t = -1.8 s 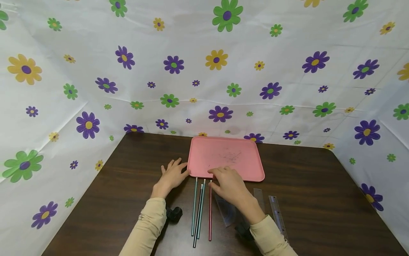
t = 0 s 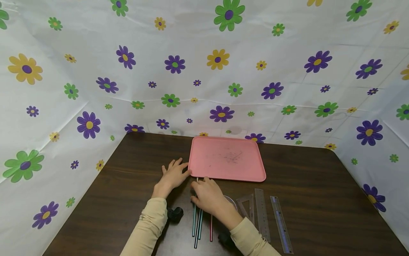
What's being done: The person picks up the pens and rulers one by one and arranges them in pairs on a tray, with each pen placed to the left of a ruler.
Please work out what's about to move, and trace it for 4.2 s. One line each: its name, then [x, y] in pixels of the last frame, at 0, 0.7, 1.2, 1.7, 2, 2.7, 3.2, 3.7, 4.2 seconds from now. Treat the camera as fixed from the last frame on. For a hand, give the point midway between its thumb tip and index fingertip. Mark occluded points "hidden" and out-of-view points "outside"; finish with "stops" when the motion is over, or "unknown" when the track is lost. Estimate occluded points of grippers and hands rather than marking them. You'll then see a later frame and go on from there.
teal pencil: [195, 208] [194, 208] [195, 209] [195, 210] [195, 210] [197, 207] [198, 200] [200, 193] [203, 187]
right hand: [194, 195] [195, 200] [196, 200] [196, 200] [195, 200] [196, 199] [198, 191] [200, 185] [202, 179]

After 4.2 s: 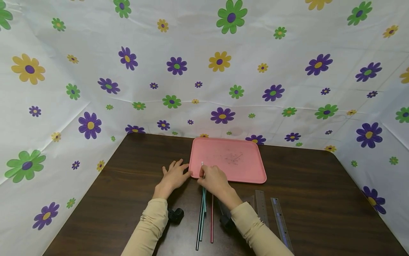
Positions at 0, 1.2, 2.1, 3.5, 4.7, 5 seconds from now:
teal pencil: [204, 188] [202, 174] [199, 168] [197, 157] stops
right hand: [203, 180] [203, 166] [200, 162] [197, 160] [199, 163] [200, 165]

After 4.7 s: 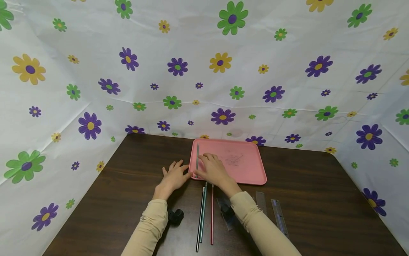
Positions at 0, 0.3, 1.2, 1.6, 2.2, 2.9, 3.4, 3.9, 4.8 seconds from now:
right hand: [199, 164] [200, 166] [210, 176] [214, 182] [220, 190] [222, 201] [221, 207] [221, 209] [223, 212]

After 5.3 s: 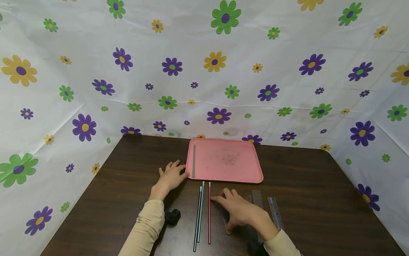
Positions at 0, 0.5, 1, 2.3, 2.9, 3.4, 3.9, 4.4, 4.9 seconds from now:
clear plastic protractor: [228, 216] [228, 216] [224, 208] [225, 213] hidden hidden hidden hidden [227, 192]
right hand: [220, 217] [220, 210] [222, 206] [226, 209] [221, 209] [225, 208] [225, 202] [226, 194] [226, 183]

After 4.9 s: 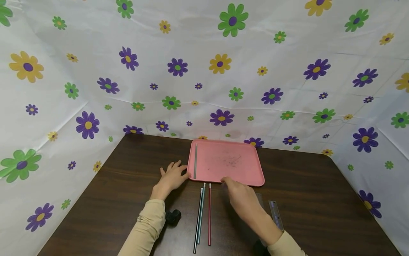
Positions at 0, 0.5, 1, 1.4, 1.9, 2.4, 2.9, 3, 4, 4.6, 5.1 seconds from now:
clear plastic protractor: [229, 194] [228, 183] [224, 176] [221, 173] [215, 169] [210, 168] [207, 167] stops
right hand: [228, 185] [226, 176] [223, 168] [219, 162] [216, 157] [212, 153] [211, 154] [211, 154] [208, 163] [207, 163] [203, 172]

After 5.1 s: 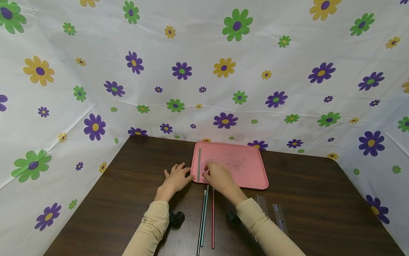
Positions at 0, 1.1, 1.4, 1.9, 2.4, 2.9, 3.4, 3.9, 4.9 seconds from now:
black pencil: [202, 223] [202, 223] [200, 223] [197, 225] [197, 226] [198, 224] [204, 214] [212, 198] [222, 182]
right hand: [206, 174] [202, 200] [202, 205] [198, 217] [198, 217] [197, 213] [202, 201] [211, 188] [221, 172]

